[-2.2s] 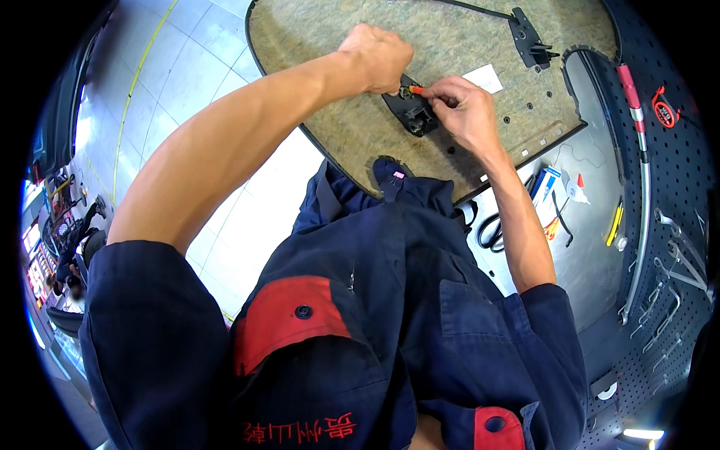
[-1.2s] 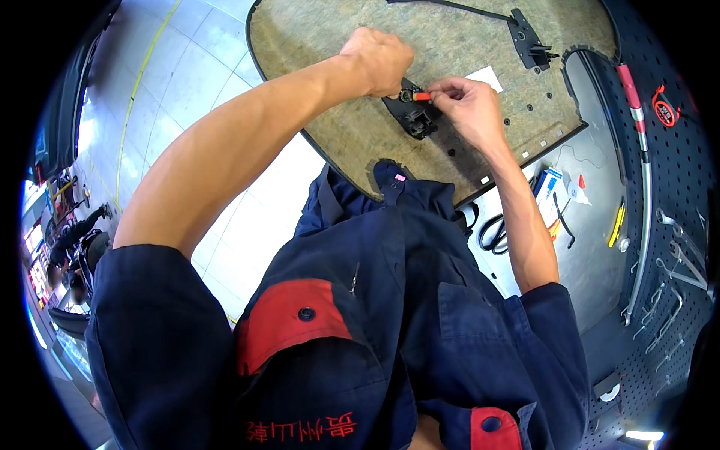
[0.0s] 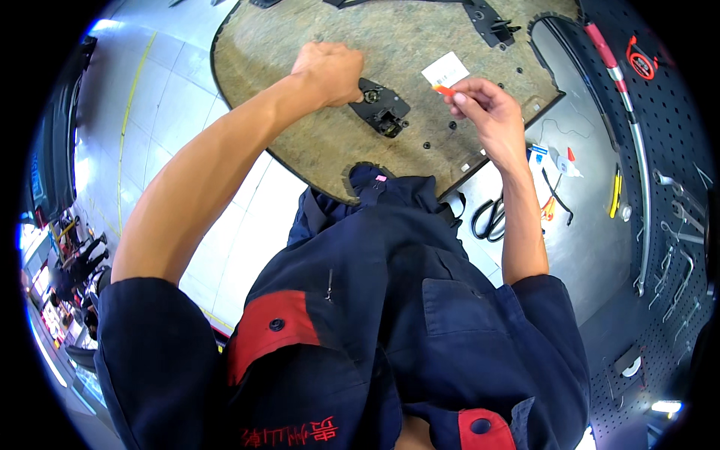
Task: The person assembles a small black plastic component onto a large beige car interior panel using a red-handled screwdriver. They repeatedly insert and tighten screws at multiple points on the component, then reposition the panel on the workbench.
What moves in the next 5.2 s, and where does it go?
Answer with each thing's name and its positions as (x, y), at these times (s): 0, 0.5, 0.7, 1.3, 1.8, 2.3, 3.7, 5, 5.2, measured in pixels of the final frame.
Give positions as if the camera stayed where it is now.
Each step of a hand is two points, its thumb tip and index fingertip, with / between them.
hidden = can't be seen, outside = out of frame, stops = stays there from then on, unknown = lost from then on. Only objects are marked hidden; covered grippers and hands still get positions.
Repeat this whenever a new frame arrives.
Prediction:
small red plastic spatula: (444, 91) (526, 235) (529, 206) hidden hidden hidden hidden hidden hidden
red and silver glue tube: hidden (537, 237) (533, 237) (523, 237) (501, 113) (391, 94) (538, 228) (540, 235) (540, 235)
blue and silver glue tube: hidden (521, 228) (521, 228) (521, 228) (521, 228) (521, 228) (521, 228) (397, 90) (394, 92)
left hand: (355, 97)/(337, 76) (346, 93)/(326, 76) (345, 91)/(321, 78) (342, 94)/(320, 78) (358, 98)/(336, 83) (353, 94)/(348, 80) (348, 95)/(325, 78) (362, 97)/(347, 77) (360, 95)/(347, 76)
right hand: (455, 94)/(450, 89) (521, 240)/(523, 238) (527, 212)/(530, 211) (532, 242)/(533, 250) (494, 120)/(494, 111) (387, 99)/(398, 100) (533, 229)/(535, 230) (390, 94)/(397, 95) (389, 97)/(390, 98)

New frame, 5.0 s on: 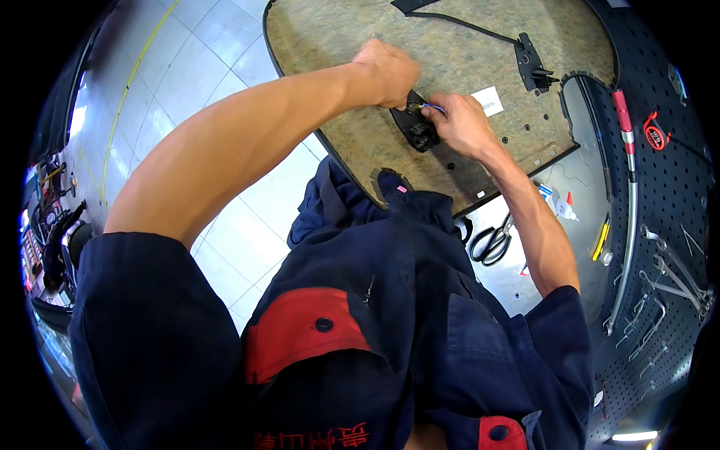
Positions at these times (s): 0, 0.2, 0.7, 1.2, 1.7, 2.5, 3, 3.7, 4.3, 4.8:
small red plastic spatula: hidden hidden hidden hidden hidden hidden hidden hidden (522, 224) (550, 206)
blue and silver glue tube: (434, 108) (432, 109) (430, 110) (427, 111) (612, 243) (513, 249) (513, 249) (513, 249) hidden hidden
left hand: (398, 105)/(388, 82) (398, 103)/(389, 81) (399, 103)/(390, 79) (397, 106)/(393, 80) (389, 101)/(377, 74) (380, 97)/(359, 80) (382, 97)/(360, 80) (381, 99)/(360, 82) (384, 99)/(361, 80) (395, 105)/(371, 82)
right hand: (425, 110)/(430, 112) (425, 112)/(423, 113) (425, 115)/(424, 114) (429, 118)/(429, 115) (598, 234)/(599, 215) (524, 297)/(526, 298) (524, 259)/(529, 258) (562, 241)/(565, 240) (523, 228)/(527, 227) (546, 216)/(549, 213)

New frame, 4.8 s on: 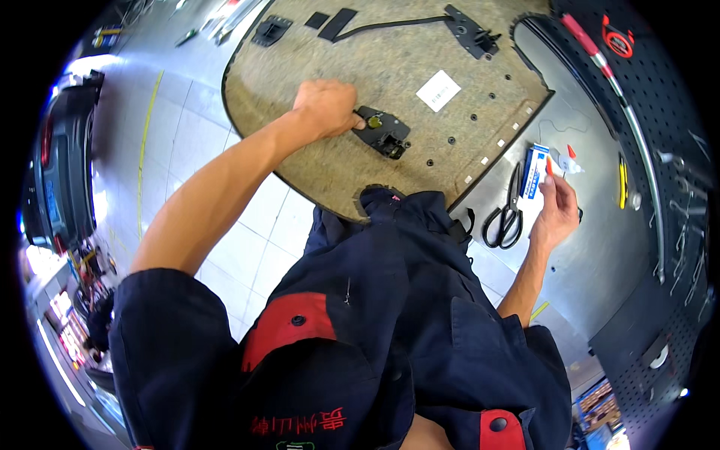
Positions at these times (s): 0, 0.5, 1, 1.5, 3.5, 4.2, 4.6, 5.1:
small red plastic spatula: (549, 166) (379, 116) (380, 119) (386, 117) (385, 122) (385, 123) (392, 119) (389, 115)
left hand: (362, 125)/(334, 112) (364, 124)/(345, 109) (362, 124)/(344, 106) (361, 123)/(342, 108) (359, 130)/(328, 123) (357, 128)/(339, 109) (360, 125)/(346, 104) (360, 127)/(346, 106)
right hand: (549, 178)/(551, 175) (392, 113)/(391, 109) (393, 118)/(391, 111) (397, 115)/(396, 109) (396, 116)/(395, 113) (396, 117)/(396, 115) (402, 116)/(401, 111) (398, 112)/(397, 108)

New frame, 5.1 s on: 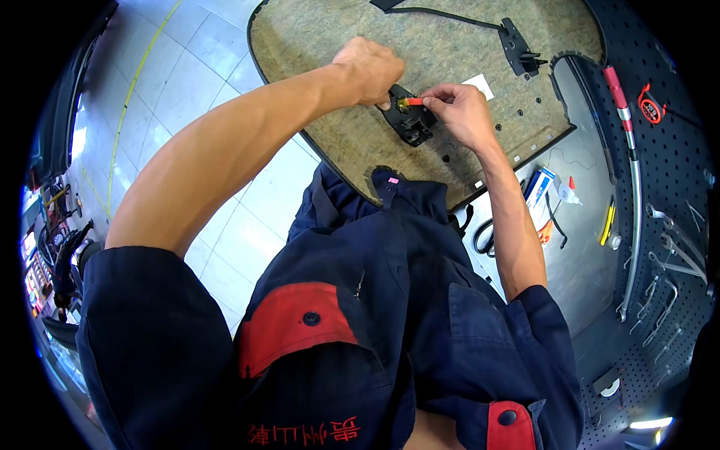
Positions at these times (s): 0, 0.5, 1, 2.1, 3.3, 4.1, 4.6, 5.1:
small red plastic spatula: (415, 101) (422, 108) (430, 113) (420, 112) (403, 107) (450, 117) (435, 136) (437, 129)
left hand: (384, 104)/(375, 80) (385, 104)/(376, 81) (381, 109)/(368, 97) (412, 137)/(364, 122) (409, 138)/(373, 148) (414, 136)/(374, 143) stops
right hand: (426, 101)/(425, 97) (434, 104)/(432, 103) (441, 116)/(440, 114) (434, 115)/(431, 112) (417, 105)/(413, 105) (463, 121)/(457, 117) (449, 140)/(447, 137) (445, 134)/(444, 133)

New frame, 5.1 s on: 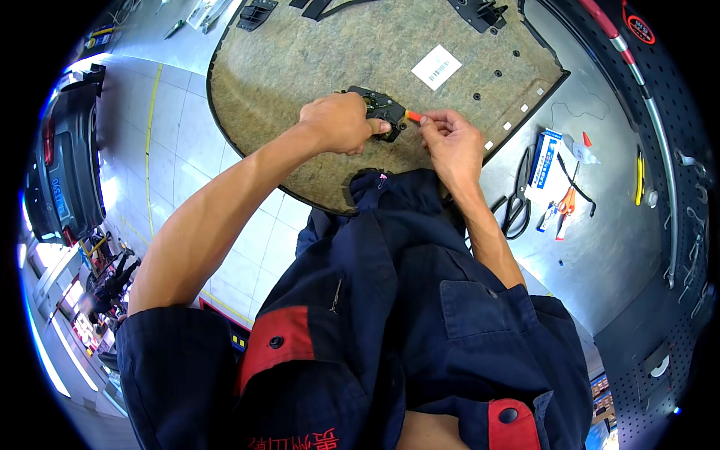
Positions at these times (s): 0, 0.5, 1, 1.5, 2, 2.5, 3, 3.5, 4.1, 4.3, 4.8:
small red plastic spatula: (414, 116) (404, 104) (410, 105) (401, 94) (391, 94) (402, 98) (398, 103) (397, 103) (367, 103) stops
left hand: (390, 130)/(352, 149) (390, 130)/(352, 150) (389, 128)/(352, 150) (388, 129)/(351, 150) (387, 129)/(351, 149) (389, 130)/(352, 150) (389, 128)/(352, 150) (385, 126)/(347, 153) (388, 128)/(352, 164) stops
right hand: (423, 119)/(423, 118) (416, 109)/(415, 102) (420, 110)/(420, 104) (413, 100)/(412, 94) (406, 105)/(403, 97) (415, 106)/(412, 96) (411, 115)/(409, 107) (412, 105)/(411, 97) (385, 101)/(381, 96) stops

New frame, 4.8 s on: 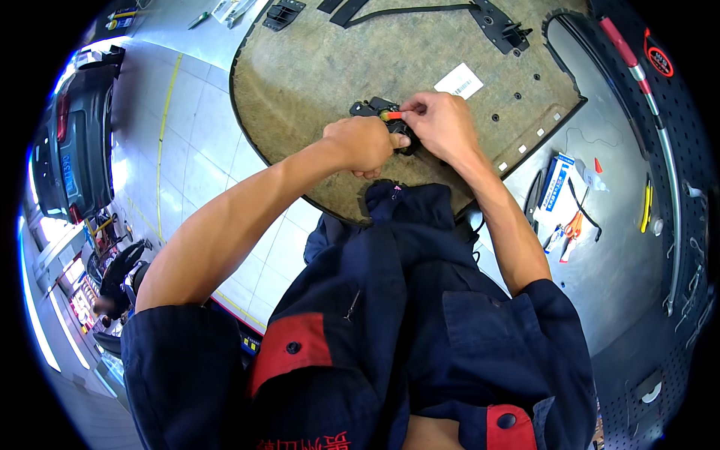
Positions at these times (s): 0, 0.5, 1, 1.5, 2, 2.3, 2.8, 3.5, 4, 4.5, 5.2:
small red plastic spatula: (394, 115) (415, 102) (413, 109) (424, 111) (436, 123) (425, 149) (417, 157) (432, 146) (434, 129) (426, 135) (398, 103)
left hand: (409, 141)/(371, 172) (410, 141)/(370, 170) (410, 140)/(370, 169) (410, 139)/(370, 159) (409, 141)/(372, 146) (411, 140)/(376, 143) (412, 139)/(375, 141) (411, 139)/(374, 138) (408, 140)/(375, 131) (407, 133)/(368, 133) (410, 139)/(394, 173)
right hand: (408, 112)/(406, 108) (428, 102)/(427, 97) (429, 115)/(426, 107) (438, 119)/(434, 111) (449, 135)/(448, 125) (436, 153)/(439, 147) (430, 164)/(428, 155) (445, 157)/(441, 148) (449, 135)/(449, 128) (439, 140)/(440, 135) (413, 107)/(410, 98)

